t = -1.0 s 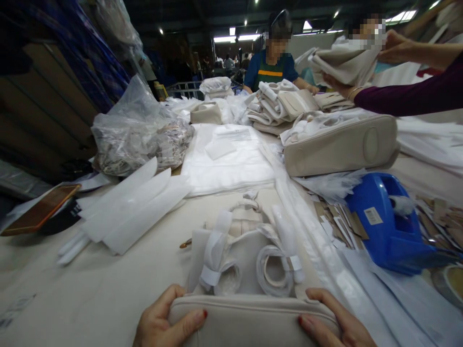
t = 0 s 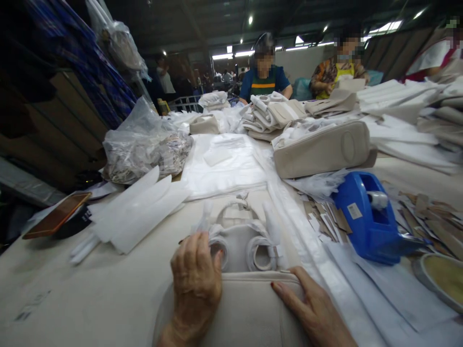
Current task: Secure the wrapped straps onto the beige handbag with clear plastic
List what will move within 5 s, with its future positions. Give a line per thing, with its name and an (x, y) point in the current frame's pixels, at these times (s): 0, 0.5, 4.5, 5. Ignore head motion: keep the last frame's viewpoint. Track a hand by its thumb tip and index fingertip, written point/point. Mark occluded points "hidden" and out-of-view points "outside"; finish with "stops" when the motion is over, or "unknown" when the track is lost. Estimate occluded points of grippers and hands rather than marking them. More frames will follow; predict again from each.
left hand: (219, 252)/(211, 235) (239, 227)/(246, 228) unknown
right hand: (277, 280)/(281, 286) (272, 265)/(280, 253) (216, 226)/(220, 213) (457, 278)/(437, 268)

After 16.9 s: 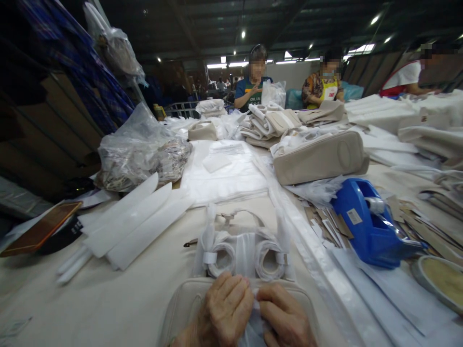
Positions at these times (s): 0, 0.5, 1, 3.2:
clear plastic strip: (252, 299) (249, 296) (251, 287) (241, 288)
left hand: (240, 310)/(255, 295) (248, 311)/(254, 301) (227, 254)/(237, 246) (234, 295)/(241, 285)
right hand: (271, 322)/(259, 325) (263, 312)/(242, 304) (270, 308)/(255, 315) (256, 315)/(247, 318)

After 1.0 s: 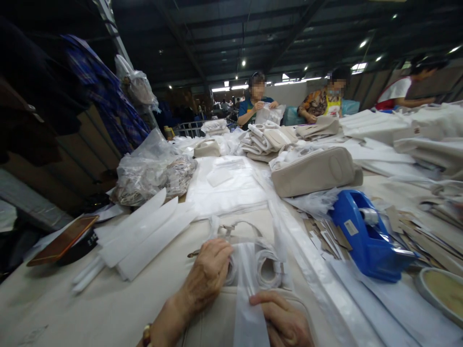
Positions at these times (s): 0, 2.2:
left hand: (226, 262)/(236, 255) (232, 301)/(239, 293)
right hand: (267, 316)/(252, 322) (254, 323)/(245, 326)

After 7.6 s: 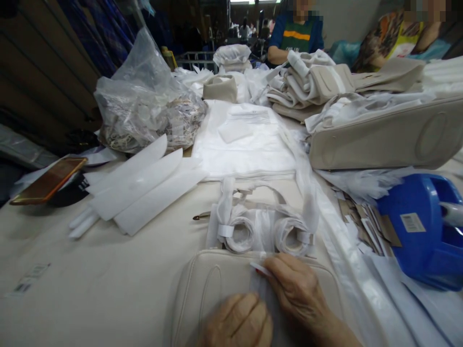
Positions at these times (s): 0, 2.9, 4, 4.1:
clear plastic strip: (263, 272) (265, 281) (263, 285) (264, 279)
left hand: (256, 321)/(265, 312) (255, 319)/(266, 290) stops

